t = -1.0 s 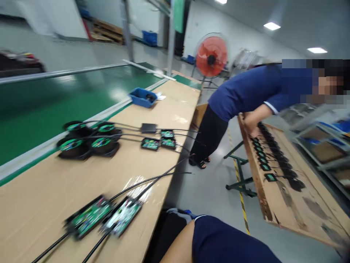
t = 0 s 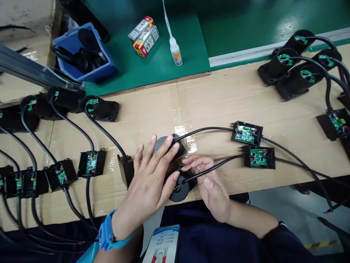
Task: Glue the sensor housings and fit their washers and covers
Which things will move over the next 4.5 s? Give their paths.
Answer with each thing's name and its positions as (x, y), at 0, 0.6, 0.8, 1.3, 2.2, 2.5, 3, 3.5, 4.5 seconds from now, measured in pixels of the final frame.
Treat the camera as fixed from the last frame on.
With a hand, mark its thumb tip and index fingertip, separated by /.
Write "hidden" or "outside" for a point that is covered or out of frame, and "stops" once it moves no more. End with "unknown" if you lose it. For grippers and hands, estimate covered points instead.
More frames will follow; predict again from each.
black sensor housing with grey cover and cabled circuit box: (179, 187) (179, 186) (178, 186) (179, 186) (177, 188) (178, 187) (178, 185) (178, 189) (193, 210)
black sensor housing with grey cover and cabled circuit box: (171, 148) (174, 147) (174, 147) (173, 146) (179, 147) (178, 150) (179, 149) (180, 156) (186, 187)
left hand: (174, 171)/(180, 145) (184, 192)/(178, 191) (184, 192)/(177, 192) (171, 160)/(164, 150) (169, 165)/(177, 157) (167, 167)/(177, 159) (182, 157)/(187, 144) (150, 218)/(171, 183) unknown
right hand: (204, 177)/(193, 167) (208, 179)/(195, 169) (209, 180)/(195, 170) (207, 180)/(195, 170) (204, 181)/(195, 169) (204, 178)/(196, 169) (201, 186)/(192, 160) (193, 171)/(186, 133) (203, 245)/(210, 203)

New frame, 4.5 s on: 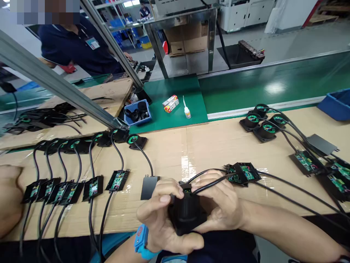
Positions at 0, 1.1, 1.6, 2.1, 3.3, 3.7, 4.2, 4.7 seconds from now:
black sensor housing with grey cover and cabled circuit box: (186, 210) (187, 223) (188, 223) (186, 226) (181, 197) (179, 196) (183, 215) (179, 213)
black sensor housing with grey cover and cabled circuit box: (184, 186) (184, 186) (184, 186) (184, 186) (181, 157) (178, 160) stops
left hand: (204, 246)/(169, 202) (191, 219)/(173, 220) unknown
right hand: (190, 232)/(193, 194) (191, 234)/(193, 200) (191, 239)/(194, 196) (191, 228)/(192, 199) (193, 180)/(190, 164) (194, 182)/(191, 178) (203, 196)/(196, 189) (201, 195)/(191, 187)

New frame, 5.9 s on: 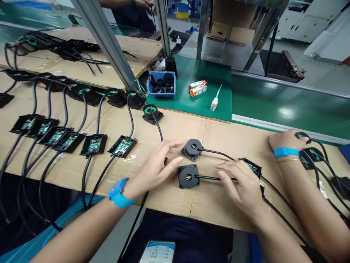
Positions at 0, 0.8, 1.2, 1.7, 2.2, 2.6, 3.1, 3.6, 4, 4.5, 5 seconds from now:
black sensor housing with grey cover and cabled circuit box: (188, 176) (188, 176) (188, 176) (213, 155) (237, 143) stops
black sensor housing with grey cover and cabled circuit box: (192, 149) (193, 149) (188, 152) (220, 140) (245, 131) stops
open black sensor housing with green board and cabled black box: (152, 113) (152, 113) (152, 113) (152, 113) (152, 113) (152, 113) (152, 114) (155, 115) (161, 118) (184, 140) (195, 149)
open black sensor housing with green board and cabled circuit box: (135, 100) (135, 100) (135, 100) (135, 100) (135, 100) (135, 100) (134, 100) (132, 113) (141, 127) (166, 155) (183, 167)
left hand: (183, 162)/(186, 145) (199, 156)/(198, 143) (187, 187)/(188, 146) (209, 160)/(228, 134) (208, 143)/(220, 123) (133, 150)/(135, 136) (133, 111)/(133, 103) (138, 112)/(141, 106) (146, 125)/(159, 112) (169, 136)/(183, 127) (178, 179)/(187, 140)
right hand: (219, 171)/(216, 168) (214, 168)/(215, 147) (208, 179)/(210, 170) (240, 166)/(239, 150) (248, 178)/(253, 157) (113, 248)/(121, 217) (73, 224)/(90, 215) (154, 209)/(153, 203) (217, 225)/(201, 200) (318, 241)/(276, 212) (316, 244)/(289, 235)

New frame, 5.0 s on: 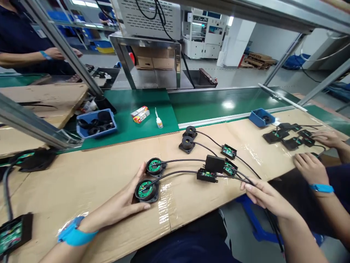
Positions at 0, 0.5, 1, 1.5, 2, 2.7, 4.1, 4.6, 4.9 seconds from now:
open black sensor housing with green board and cabled black box: (155, 167) (161, 164) stops
open black sensor housing with green board and cabled circuit box: (147, 191) (160, 182) (165, 179) (164, 181) (164, 181) (164, 181) (165, 181) (166, 192) (164, 196)
small white glue bottle with long nozzle: (159, 122) (159, 122) (159, 122) (159, 122) (159, 122) (165, 118) (193, 148) (200, 150) (197, 161)
left hand: (147, 205)/(142, 164) (162, 195)/(154, 165) (167, 192)/(161, 156) (146, 167)/(141, 145) (92, 121)/(86, 116) (93, 114)/(97, 126) (171, 190)/(162, 173) (167, 200)/(172, 193) (170, 204)/(161, 187)
right hand: (245, 185)/(238, 190) (240, 165)/(236, 162) (189, 170)/(186, 164) (191, 160)/(188, 157) (167, 126)/(168, 122) (158, 121)/(160, 122) (191, 141)/(194, 145) (203, 135)/(198, 148) (191, 155)/(193, 162)

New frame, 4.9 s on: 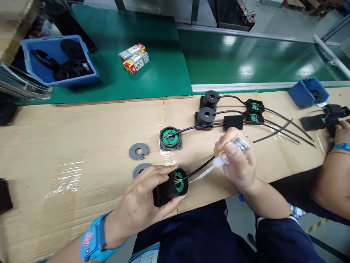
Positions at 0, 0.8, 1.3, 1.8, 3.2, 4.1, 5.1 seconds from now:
open black sensor housing with green board and cabled circuit box: (172, 186) (173, 185) (174, 187) (175, 187) (173, 187) (180, 183) (182, 184)
small white glue bottle with long nozzle: (231, 152) (228, 157) (215, 161) (212, 163) (213, 163) (213, 152) (207, 155)
left hand: (178, 193)/(170, 179) (176, 193)/(178, 192) (179, 195)/(171, 195) (179, 193)/(169, 196) (179, 193)/(170, 186) (180, 192)/(172, 176) (183, 196)/(175, 178)
right hand: (227, 143)/(222, 151) (222, 157)/(219, 160) (199, 166)/(210, 167) (197, 169)/(205, 168) (194, 172)/(205, 167) (202, 149)/(209, 155) (194, 158)/(201, 159)

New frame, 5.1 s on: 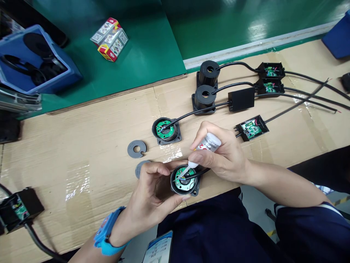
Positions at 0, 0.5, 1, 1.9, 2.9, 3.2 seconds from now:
open black sensor housing with green board and cabled black box: (166, 130) (166, 130) (166, 130) (160, 148) (162, 152) (163, 151)
small white glue bottle with long nozzle: (205, 149) (206, 146) (228, 125) (208, 111) (205, 118) (214, 108)
left hand: (186, 192)/(171, 178) (187, 195)/(173, 179) (186, 207)/(169, 174) (165, 152)/(161, 132) (173, 157)/(166, 135) (175, 158)/(168, 135)
right hand: (185, 157)/(199, 154) (186, 152)/(201, 152) (228, 98)/(227, 126) (195, 99)/(203, 117) (180, 126)/(196, 125) (201, 101)/(204, 115)

